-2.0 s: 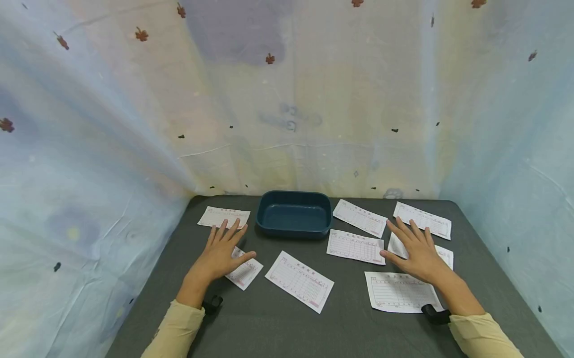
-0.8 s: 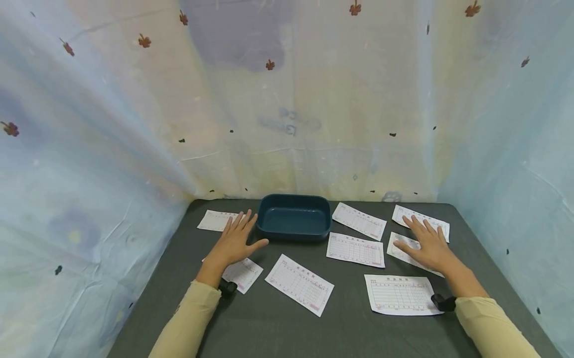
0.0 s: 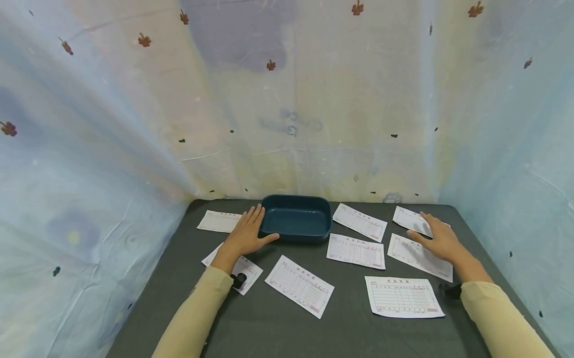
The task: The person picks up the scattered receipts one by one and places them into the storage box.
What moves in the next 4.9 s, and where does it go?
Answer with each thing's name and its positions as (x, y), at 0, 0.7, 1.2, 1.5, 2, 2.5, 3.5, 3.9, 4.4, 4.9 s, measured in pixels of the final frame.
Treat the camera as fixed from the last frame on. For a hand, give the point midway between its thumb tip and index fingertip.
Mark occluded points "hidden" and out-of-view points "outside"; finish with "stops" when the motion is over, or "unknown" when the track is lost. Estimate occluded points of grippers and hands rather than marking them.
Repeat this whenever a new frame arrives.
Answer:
white paper receipt: (416, 221) (421, 223) (423, 223) (424, 223) (420, 224) (420, 225) (416, 219) (415, 211) (388, 207) (362, 209)
right hand: (413, 224) (428, 225) (442, 228) (448, 233) (445, 236) (443, 235) (444, 226) (439, 220) (411, 216) (384, 216)

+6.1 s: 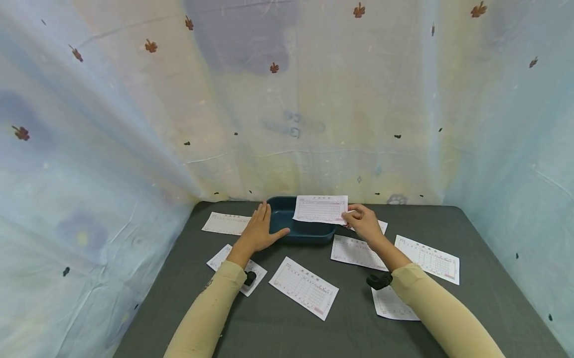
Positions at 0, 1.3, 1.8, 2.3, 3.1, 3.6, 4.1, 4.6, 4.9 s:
white paper receipt: (321, 209) (299, 212) (300, 215) (300, 216) (300, 224) stops
right hand: (340, 212) (316, 212) (315, 215) (318, 212) (325, 211) (341, 210) (357, 215) (371, 216) (375, 216)

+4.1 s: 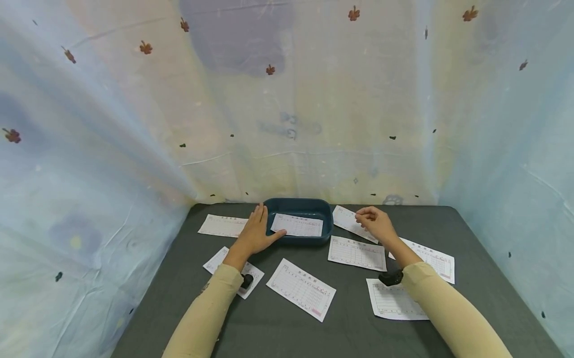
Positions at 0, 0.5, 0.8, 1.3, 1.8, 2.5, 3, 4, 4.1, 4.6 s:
right hand: (354, 216) (367, 216) (372, 217) (377, 220) (376, 226) (375, 230) (376, 230) (380, 230) stops

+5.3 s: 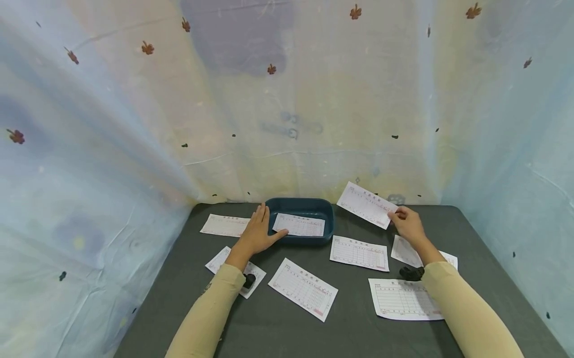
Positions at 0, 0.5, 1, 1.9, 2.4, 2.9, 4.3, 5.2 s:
white paper receipt: (367, 205) (364, 195) (348, 195) (323, 205) (312, 210) (304, 214) (298, 222) (301, 226)
right hand: (387, 215) (387, 203) (371, 202) (346, 210) (332, 212) (324, 213) stops

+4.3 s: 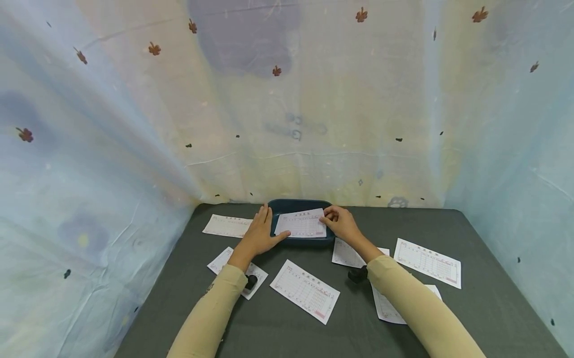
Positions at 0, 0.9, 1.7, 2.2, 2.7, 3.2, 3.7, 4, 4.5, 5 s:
right hand: (319, 218) (323, 217) (341, 224) (363, 226) (385, 230) (407, 237) (425, 245) (434, 251) (447, 257) (451, 264)

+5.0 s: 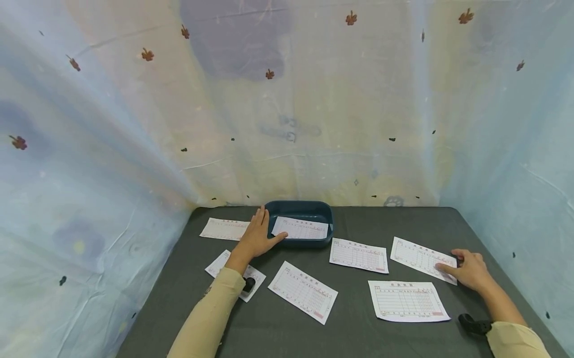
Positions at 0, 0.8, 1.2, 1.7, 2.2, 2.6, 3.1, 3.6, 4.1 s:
white paper receipt: (423, 260) (424, 259) (425, 259) (424, 259) (421, 252) (424, 237) (415, 229) (398, 227) (382, 223)
right hand: (446, 261) (446, 267) (445, 264) (453, 258) (453, 250) (457, 242) (447, 234) (429, 229) (410, 224)

